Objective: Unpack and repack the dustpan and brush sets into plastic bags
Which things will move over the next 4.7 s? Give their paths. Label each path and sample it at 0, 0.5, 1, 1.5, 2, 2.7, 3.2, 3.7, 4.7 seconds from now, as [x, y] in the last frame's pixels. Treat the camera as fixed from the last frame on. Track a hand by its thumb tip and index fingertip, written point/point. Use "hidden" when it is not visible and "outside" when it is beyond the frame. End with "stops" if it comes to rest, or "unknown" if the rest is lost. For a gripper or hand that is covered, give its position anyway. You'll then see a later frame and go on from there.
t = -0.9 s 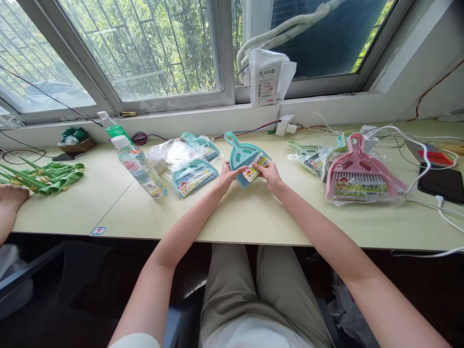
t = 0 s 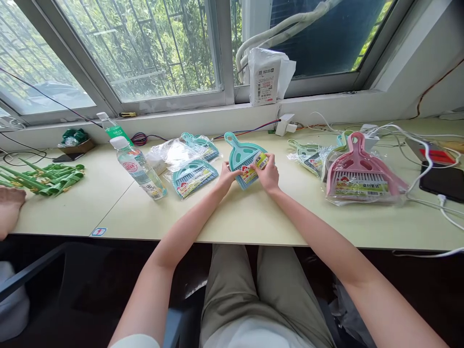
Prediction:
teal dustpan and brush set: [245, 159] [240, 154] [248, 154] [252, 153] [247, 159] [243, 168] [242, 160] [243, 153] [243, 150]
colorful paper label card: [254, 168] [248, 160] [255, 160] [261, 160] [255, 164] [253, 166] [251, 160] [251, 159] [250, 157]
clear plastic bag: [175, 154] [175, 154] [175, 154] [213, 159] [211, 163] [208, 158] [232, 145] [238, 143] [241, 142]
left hand: [244, 171]/[233, 163] [236, 165]/[226, 158] [209, 161]/[206, 151] [215, 161]/[223, 163] [219, 168]/[218, 165] [206, 157]/[205, 154] [223, 161]/[232, 152] unknown
right hand: [250, 162]/[262, 157] [257, 158]/[256, 160] [257, 162]/[261, 158] [262, 162]/[265, 157] [258, 164]/[260, 160] [256, 169]/[254, 164] [252, 165]/[255, 160] [251, 161]/[256, 159] [251, 160]/[255, 157]

